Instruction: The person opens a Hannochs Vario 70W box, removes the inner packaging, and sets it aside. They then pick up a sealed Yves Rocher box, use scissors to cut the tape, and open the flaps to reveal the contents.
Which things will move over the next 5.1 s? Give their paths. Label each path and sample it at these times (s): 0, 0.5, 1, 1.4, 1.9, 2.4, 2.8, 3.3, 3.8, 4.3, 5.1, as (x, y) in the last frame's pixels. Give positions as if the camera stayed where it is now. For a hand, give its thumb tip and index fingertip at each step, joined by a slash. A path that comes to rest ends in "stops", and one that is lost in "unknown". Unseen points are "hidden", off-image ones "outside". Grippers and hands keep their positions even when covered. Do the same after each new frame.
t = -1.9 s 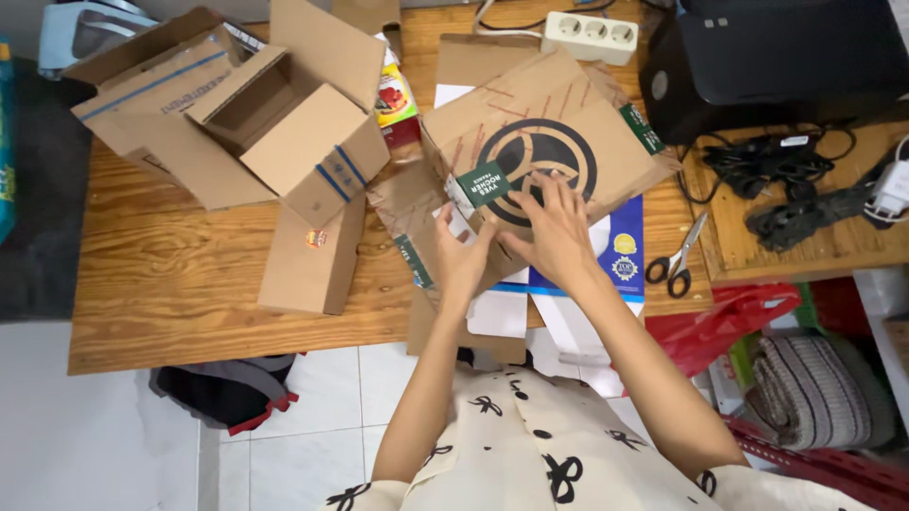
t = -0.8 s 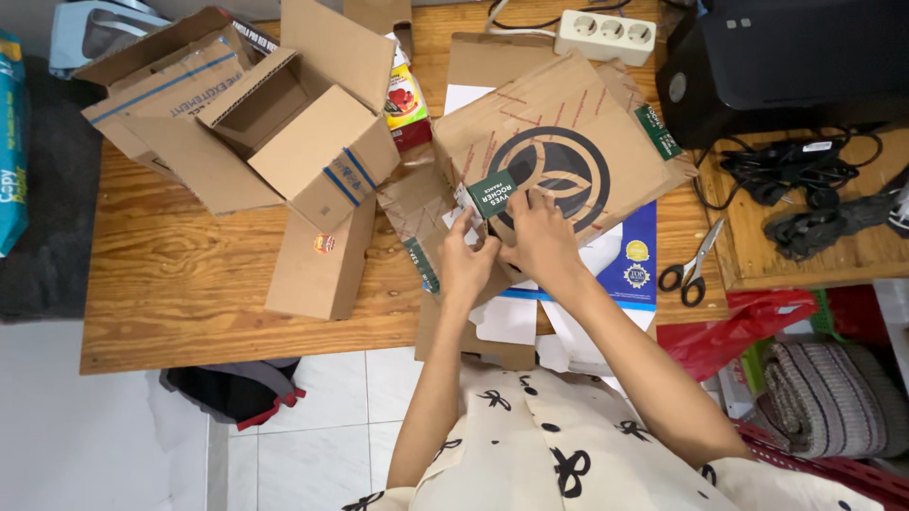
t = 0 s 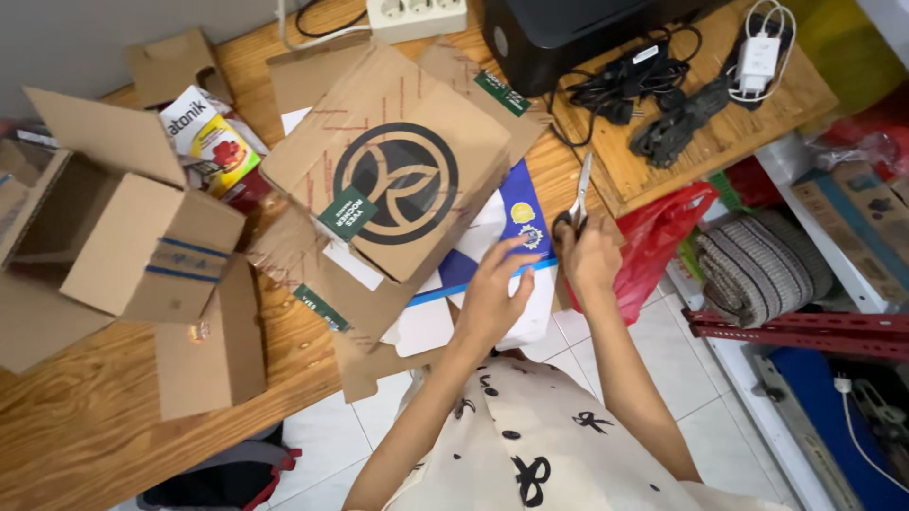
black-handled scissors: (577, 210) (578, 210) (510, 228) (387, 301) (368, 303) (367, 304) (371, 302) (365, 305) stops
left hand: (531, 272)/(534, 258) (543, 272)/(546, 261) (405, 276)/(399, 261) (353, 267)/(326, 257) (346, 272)/(329, 258) (350, 275)/(332, 262) (345, 272)/(327, 257) (344, 275)/(328, 260) (344, 277)/(329, 261) (344, 274)/(332, 260) (351, 276)/(338, 260)
right hand: (563, 228)/(585, 222) (558, 235)/(584, 228) (524, 252)/(515, 229) (401, 308)/(402, 319) (378, 294)/(386, 316) (374, 299)/(382, 317) (377, 306)/(392, 320) (377, 302)/(383, 315) (371, 289)/(382, 309) (371, 298)/(378, 310) (371, 287)/(384, 310)

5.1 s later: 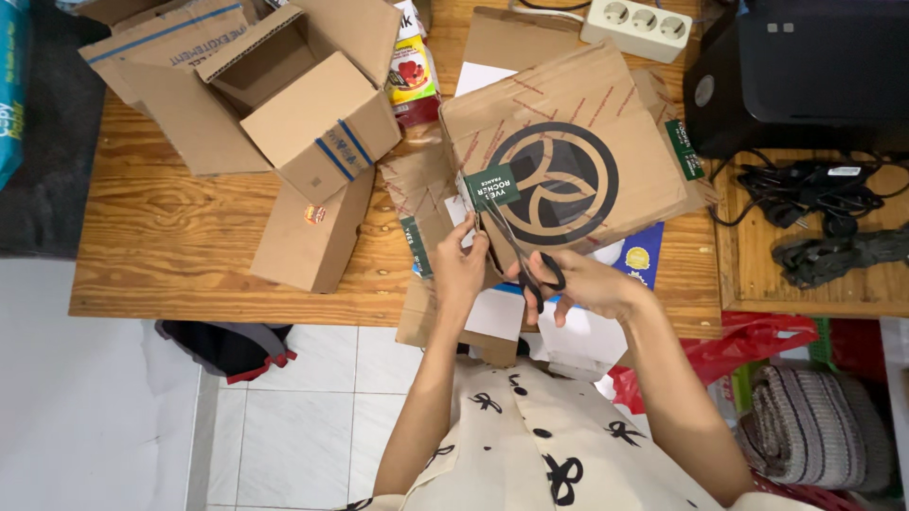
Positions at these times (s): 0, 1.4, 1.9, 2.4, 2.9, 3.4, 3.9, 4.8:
brown Yves Rocher cardboard box: (548, 163) (551, 165) (552, 163) (553, 166) (552, 166) (552, 166) (581, 171) (581, 171)
black-handled scissors: (521, 260) (508, 248) (503, 242) (497, 242) (499, 235) (533, 211) (736, 274) (727, 271)
left hand: (482, 234)/(473, 214) (482, 235)/(474, 214) (481, 236)/(473, 215) (483, 233)/(475, 216) (480, 237)/(472, 221) (488, 234)/(476, 211) (680, 293)/(693, 277) (608, 269)/(617, 251)
right hand: (528, 253)/(510, 279) (513, 252)/(500, 270) (508, 239)/(495, 260) (496, 248)/(495, 269) (494, 241)/(498, 262) (536, 235)/(533, 219) (730, 287)/(751, 288) (701, 261)/(719, 246)

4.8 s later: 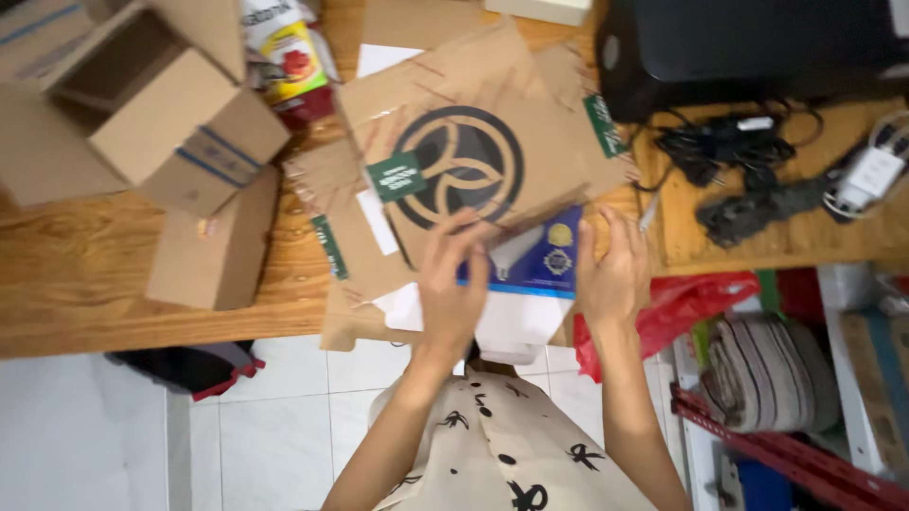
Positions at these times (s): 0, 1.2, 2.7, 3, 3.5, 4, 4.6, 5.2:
brown Yves Rocher cardboard box: (452, 150) (443, 146) (427, 130) (418, 129) (453, 133) (501, 138) (506, 142) (497, 146)
left hand: (476, 247)/(481, 227) (375, 223)/(357, 181) (369, 211)/(357, 178) (364, 184)/(350, 144) (391, 186)/(399, 149) (523, 221)/(488, 170) (534, 232)/(488, 155) (503, 233)/(525, 200)
right hand: (582, 227)/(599, 210) (387, 223)/(410, 167) (356, 161)/(355, 157) (354, 181)/(352, 144) (526, 205)/(537, 144) (623, 145)/(634, 142) (638, 147)/(627, 149) (627, 156)/(622, 163)

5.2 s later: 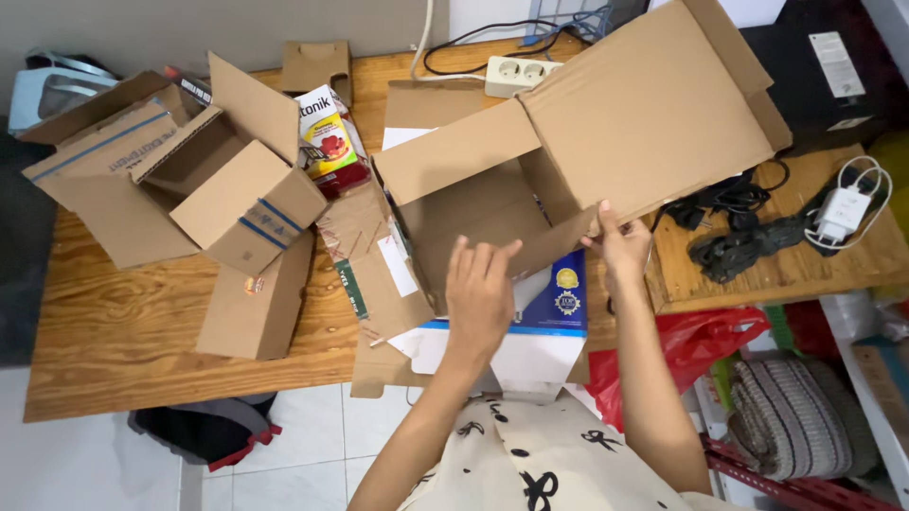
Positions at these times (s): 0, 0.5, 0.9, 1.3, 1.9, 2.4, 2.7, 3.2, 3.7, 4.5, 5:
brown Yves Rocher cardboard box: (490, 202) (478, 206) (472, 205) (469, 207) (466, 196) (471, 198) (485, 216) (472, 219) (481, 224) (495, 221) (496, 239)
left hand: (498, 272)/(515, 241) (516, 303)/(530, 288) (487, 298)/(500, 271) (494, 328)/(504, 287) (463, 265)/(458, 236) (387, 194)/(364, 123) (394, 217)/(377, 158) (355, 180)/(347, 179) (359, 184)/(359, 203) (327, 167)/(347, 193) (282, 181)/(310, 215)
right hand: (605, 203)/(602, 210) (608, 207)/(602, 217) (591, 204)/(591, 215) (589, 207)/(583, 215) (566, 223)/(594, 231) (561, 252)/(590, 232) (602, 228)/(627, 207) (604, 226)/(637, 216) (605, 228)/(643, 216) (678, 272)/(636, 245) (617, 261)/(650, 249)

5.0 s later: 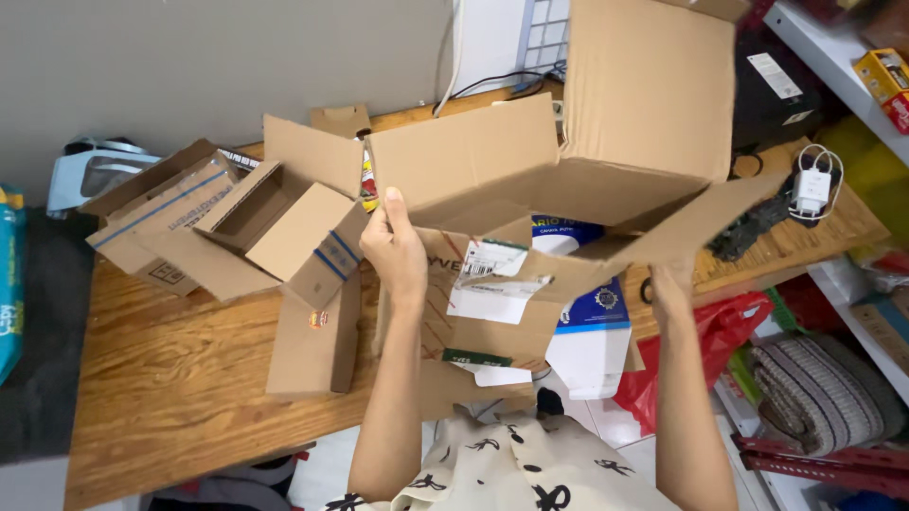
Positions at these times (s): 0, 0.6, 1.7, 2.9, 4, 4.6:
brown Yves Rocher cardboard box: (554, 234) (553, 241) (552, 267) (493, 302) (519, 262) (481, 254)
left hand: (390, 192)/(406, 223) (378, 250)/(407, 248) (512, 333)/(490, 309) (444, 357)/(433, 364) (479, 295)/(460, 294) (432, 270)/(402, 269)
right hand: (651, 247)/(676, 234) (684, 249)/(657, 238) (630, 293)/(666, 264) (607, 401)/(569, 395) (578, 284)/(587, 284) (528, 282)/(537, 254)

